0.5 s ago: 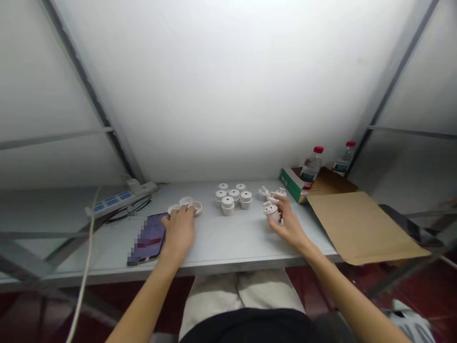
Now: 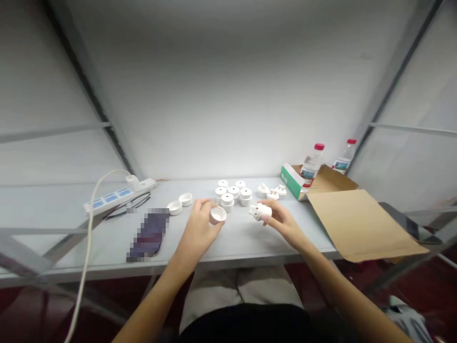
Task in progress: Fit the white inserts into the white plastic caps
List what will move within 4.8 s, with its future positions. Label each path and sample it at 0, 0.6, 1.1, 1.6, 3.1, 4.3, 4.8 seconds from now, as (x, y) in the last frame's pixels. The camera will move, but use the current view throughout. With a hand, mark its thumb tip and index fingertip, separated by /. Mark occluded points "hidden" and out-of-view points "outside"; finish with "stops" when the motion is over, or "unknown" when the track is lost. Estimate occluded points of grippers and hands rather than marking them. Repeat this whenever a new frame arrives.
white plastic cap: (218, 215) (236, 224) (238, 225) (239, 226) (241, 230) (243, 226) (248, 219)
white plastic insert: (261, 212) (248, 224) (250, 224) (251, 224) (253, 229) (252, 224) (250, 210)
left hand: (220, 221)/(219, 208) (243, 232)/(245, 216) (247, 234)/(245, 216) (247, 236)/(246, 217) (246, 237)/(250, 218) (241, 232)/(248, 217) (241, 231)/(251, 224)
right hand: (262, 216)/(259, 206) (251, 231)/(250, 219) (251, 232)/(252, 220) (252, 230)/(252, 220) (255, 220)/(253, 237) (252, 226)/(247, 219) (252, 226)/(253, 207)

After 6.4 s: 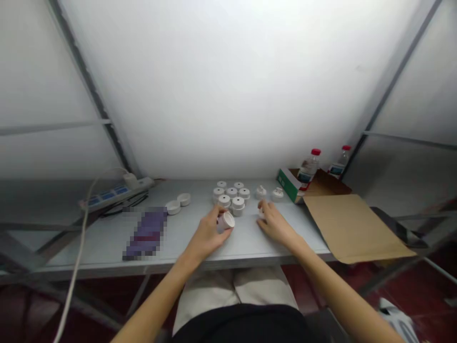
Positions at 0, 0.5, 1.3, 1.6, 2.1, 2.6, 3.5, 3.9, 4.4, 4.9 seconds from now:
white plastic cap: (226, 221) (230, 221) (233, 223) (232, 223) (232, 225) (233, 223) (234, 228) (234, 225) (234, 224) (232, 221)
white plastic insert: (259, 209) (245, 222) (245, 223) (246, 223) (245, 224) (245, 223) (246, 226) (246, 224) (245, 224) (244, 220)
left hand: (231, 228)/(229, 214) (235, 231)/(235, 214) (237, 233)/(237, 217) (237, 233)/(235, 217) (236, 233)/(238, 218) (238, 233)/(239, 217) (238, 235)/(240, 220) (238, 236)/(240, 219) (237, 233)/(239, 217) (235, 231)/(236, 215)
right hand: (263, 218)/(259, 210) (242, 227)/(245, 217) (247, 231)/(243, 219) (249, 230)/(245, 220) (244, 233)/(241, 217) (247, 230)/(241, 218) (245, 229)/(241, 222) (244, 228)/(243, 218) (247, 227)/(243, 211) (245, 228)/(243, 212)

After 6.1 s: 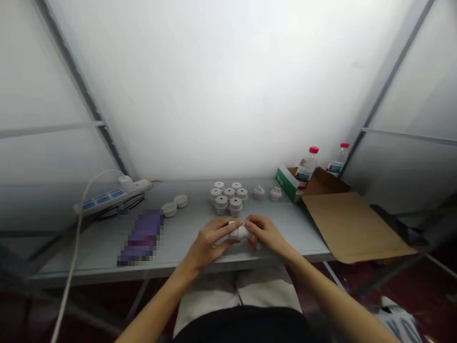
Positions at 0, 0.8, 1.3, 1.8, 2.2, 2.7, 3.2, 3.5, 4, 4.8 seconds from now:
white plastic cap: (234, 232) (264, 213) (248, 205) stops
white plastic cap: (181, 201) (188, 196) (192, 194) (194, 196) (219, 212) (231, 224) (236, 230) (234, 226) (235, 233) (242, 233)
white plastic insert: (236, 202) (258, 213) (248, 198) stops
white plastic insert: (276, 193) (276, 193) (276, 193) (270, 200) (265, 205) (245, 224) (246, 227) (247, 226) (248, 231) (252, 230)
left hand: (236, 239)/(244, 221) (189, 203)/(191, 199) (199, 195)/(195, 185) (200, 195)/(200, 193) (226, 217)/(216, 204) (237, 233)/(237, 217) (239, 240)/(240, 222) (240, 238)/(239, 219) (240, 241)/(242, 225) (238, 243)/(249, 229)
right hand: (245, 224)/(245, 231) (272, 220)/(261, 209) (249, 215)/(254, 201) unknown

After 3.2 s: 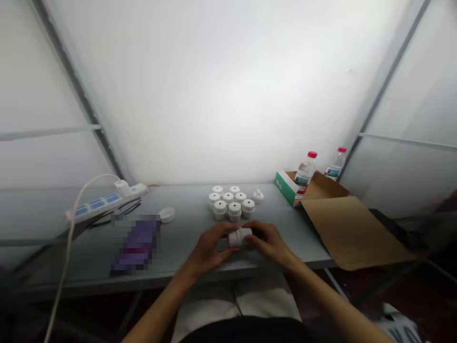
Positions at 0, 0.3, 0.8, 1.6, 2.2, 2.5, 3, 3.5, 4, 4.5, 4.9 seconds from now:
white plastic cap: (235, 238) (234, 234) (235, 242) (241, 242) (275, 217) (254, 201) stops
white plastic cap: (166, 215) (166, 215) (166, 215) (166, 215) (176, 212) (182, 210) (199, 216) (227, 226) (233, 234) stops
white plastic insert: (246, 234) (246, 234) (248, 239) (252, 239) (276, 210) (254, 195) stops
white plastic insert: (258, 196) (258, 196) (258, 196) (258, 196) (258, 196) (264, 195) (268, 200) (249, 224) (245, 234) stops
left hand: (239, 248)/(239, 229) (239, 245)/(238, 226) (239, 249)/(242, 232) (237, 251)/(249, 237) (186, 217)/(183, 204) (186, 221)/(190, 214) (202, 223)/(203, 220) (227, 236)/(229, 216) (239, 247)/(242, 221) (237, 243)/(242, 224) (235, 243)/(242, 223)
right hand: (245, 238)/(241, 231) (246, 241)/(243, 228) (250, 235)/(240, 232) (248, 248)/(245, 240) (273, 221)/(277, 217) (265, 208)/(263, 194) (267, 202)/(263, 193) (247, 228)/(250, 215) (243, 243)/(241, 227) (245, 237)/(240, 227) (244, 241)/(240, 229)

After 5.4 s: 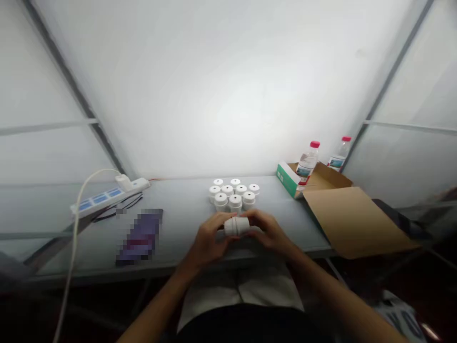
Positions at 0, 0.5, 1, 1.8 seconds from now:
left hand: (238, 236)/(239, 216) (238, 235)/(238, 216) (236, 240)/(244, 222) (241, 246)/(240, 225)
right hand: (245, 233)/(240, 220) (248, 230)/(241, 225) (246, 234)/(247, 236) (246, 229)/(244, 234)

